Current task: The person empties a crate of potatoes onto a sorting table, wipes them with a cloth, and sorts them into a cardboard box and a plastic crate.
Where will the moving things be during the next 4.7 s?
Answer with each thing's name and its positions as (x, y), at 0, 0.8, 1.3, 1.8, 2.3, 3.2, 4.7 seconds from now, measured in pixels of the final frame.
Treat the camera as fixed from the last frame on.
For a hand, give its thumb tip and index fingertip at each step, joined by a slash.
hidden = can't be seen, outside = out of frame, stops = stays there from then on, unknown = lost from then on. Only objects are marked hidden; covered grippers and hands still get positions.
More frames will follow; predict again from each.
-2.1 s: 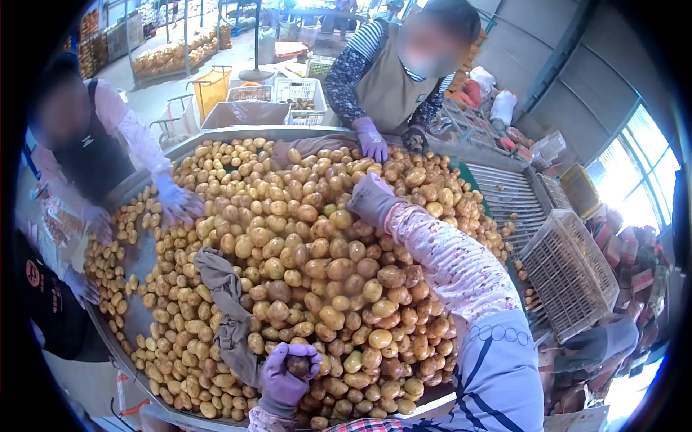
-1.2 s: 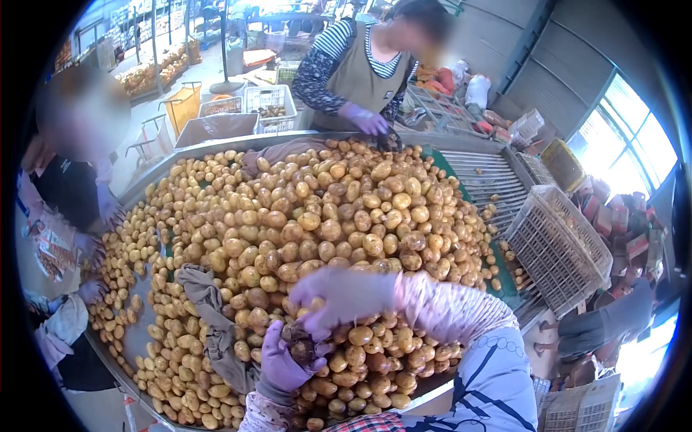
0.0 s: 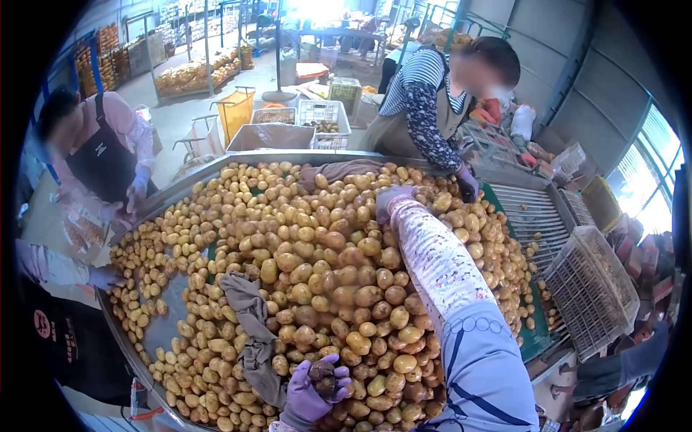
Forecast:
handful of dark potatoes: (323, 379) (323, 350) (270, 424) outside hidden hidden hidden
left hand: (299, 362)/(333, 357) (294, 337)/(328, 321) (233, 419)/(253, 403) unknown
right hand: (382, 220)/(384, 202) (371, 286)/(366, 280) (333, 359)/(334, 325) (289, 401)/(281, 380) (326, 390)/(332, 364) (442, 256)/(447, 249) (460, 342)/(485, 315)

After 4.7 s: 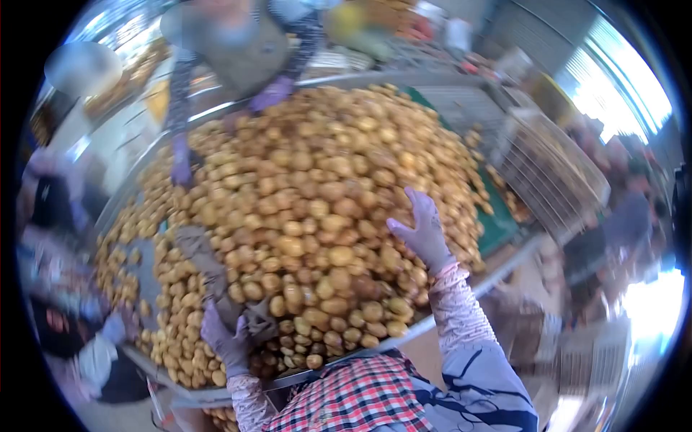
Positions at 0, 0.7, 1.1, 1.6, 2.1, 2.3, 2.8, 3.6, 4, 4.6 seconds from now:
grey-brown cloth: (220, 286) (202, 311) (162, 216) (63, 165) (225, 299) (216, 322) (208, 310) (202, 288) (214, 281) (193, 283)
left hand: (241, 318)/(209, 303) (174, 350)/(152, 339) (203, 297)/(187, 277) unknown
right hand: (389, 221)/(409, 190) (169, 280)/(167, 272) (85, 185)/(74, 174) unknown

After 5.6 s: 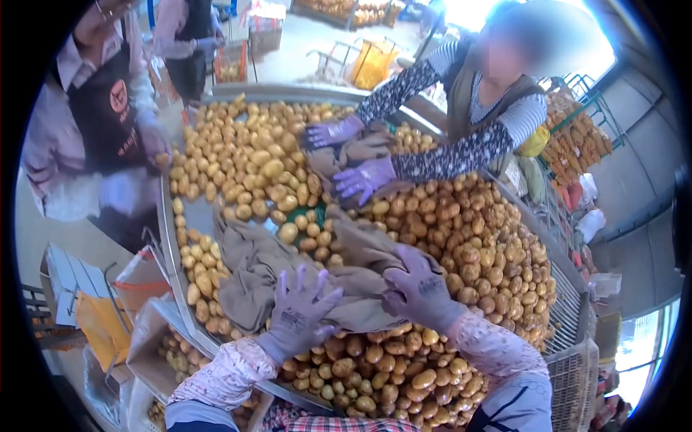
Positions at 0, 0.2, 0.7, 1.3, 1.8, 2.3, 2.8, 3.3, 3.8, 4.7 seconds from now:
grey-brown cloth: (319, 275) (316, 271) (301, 246) (325, 284) (318, 268) (337, 327) (317, 256) (363, 334) (346, 274) (396, 252)
left hand: (334, 333)/(338, 289) (339, 322)/(332, 268) (308, 278)/(313, 265) (343, 328)/(350, 291) (339, 317)/(347, 284) (325, 373)/(317, 328) (347, 278)/(331, 244) (395, 385)/(383, 364) (356, 322)/(344, 274) (395, 279)/(383, 239)
right hand: (383, 296)/(381, 272) (362, 293)/(363, 252) (361, 260)/(357, 250) (358, 309)/(355, 270) (356, 290)/(348, 273) (381, 368)/(381, 328) (354, 272)/(352, 243) (449, 328)/(454, 316) (380, 305)/(368, 264) (409, 239)/(425, 208)

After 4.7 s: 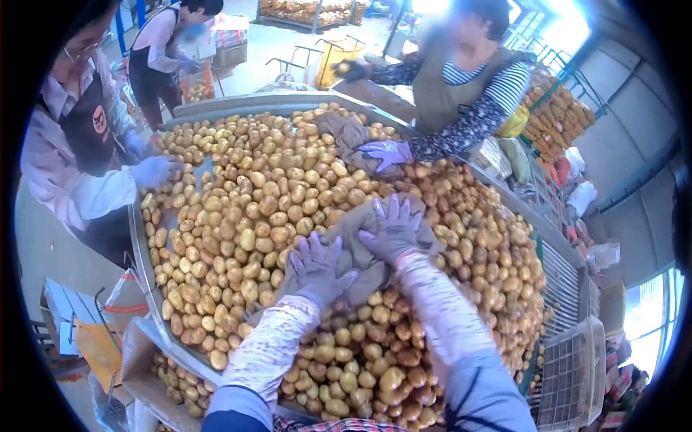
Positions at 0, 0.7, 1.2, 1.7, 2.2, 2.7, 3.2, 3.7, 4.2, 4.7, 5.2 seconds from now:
grey-brown cloth: (351, 251) (335, 310) (324, 303) (307, 320) (226, 321) (231, 290) (280, 357) (275, 288) (302, 360) (307, 317) (294, 355)
left hand: (354, 278)/(336, 238) (307, 334)/(311, 323) (300, 321)/(311, 288) (284, 329)/(288, 315) (210, 335)/(181, 305) (216, 292)/(201, 268) (275, 386)/(262, 351) (257, 320)/(239, 273) (272, 389)/(269, 359) (285, 322)/(279, 297) (266, 380)/(260, 369)
right hand: (364, 235)/(378, 200) (331, 297)/(328, 284) (340, 322)/(341, 274) (346, 309)/(351, 294) (227, 337)/(221, 299) (227, 289)/(227, 270) (314, 364)/(318, 325) (278, 299)/(271, 259) (353, 367)/(341, 349) (300, 337)/(301, 305) (322, 349)/(330, 340)

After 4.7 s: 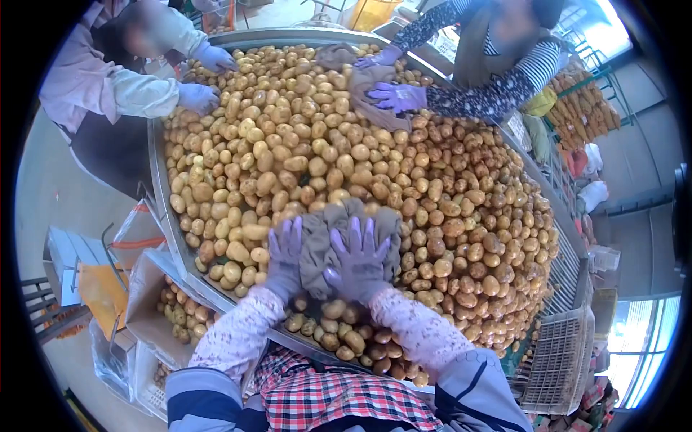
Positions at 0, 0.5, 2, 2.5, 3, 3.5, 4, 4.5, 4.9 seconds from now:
grey-brown cloth: (337, 246) (324, 285) (320, 220) (325, 224) (348, 266) (345, 221) (279, 170) (282, 179) (308, 217)
left hand: (310, 252)/(308, 224) (289, 312)/(283, 300) (294, 244)/(290, 194) (299, 239)/(294, 218) (326, 282)/(336, 255) (325, 239)/(331, 218) (267, 243)/(242, 202) (282, 221)/(260, 181) (268, 244)/(260, 234)
right hand: (330, 266)/(335, 232) (358, 278)/(364, 270) (325, 228)/(331, 186) (333, 231)/(331, 204) (357, 283)/(358, 239) (344, 227)/(346, 197) (299, 150)/(313, 104) (289, 182)/(297, 151) (359, 204)/(356, 174)

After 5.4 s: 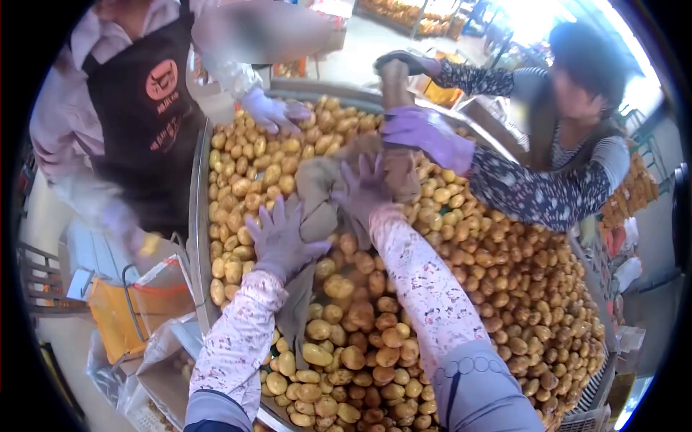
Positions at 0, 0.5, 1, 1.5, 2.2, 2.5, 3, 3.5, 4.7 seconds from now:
grey-brown cloth: (322, 205) (359, 269) (428, 347) (409, 280) (383, 345) (379, 332) (375, 430) (358, 414) (383, 411)
left hand: (325, 244)/(298, 202) (348, 315)/(329, 276) (378, 390)/(394, 354) (388, 311)/(383, 267) (341, 367)/(345, 325) (351, 350)/(352, 308) (332, 422)/(338, 395) (322, 411)/(334, 384) (325, 417)/(334, 383)
right hand: (338, 196)/(346, 163) (364, 266)/(376, 245) (481, 355)/(494, 330) (413, 294)/(432, 260) (373, 325)/(394, 285) (398, 318)/(404, 295) (395, 415)/(406, 394) (282, 299)/(273, 287) (434, 379)/(431, 356)

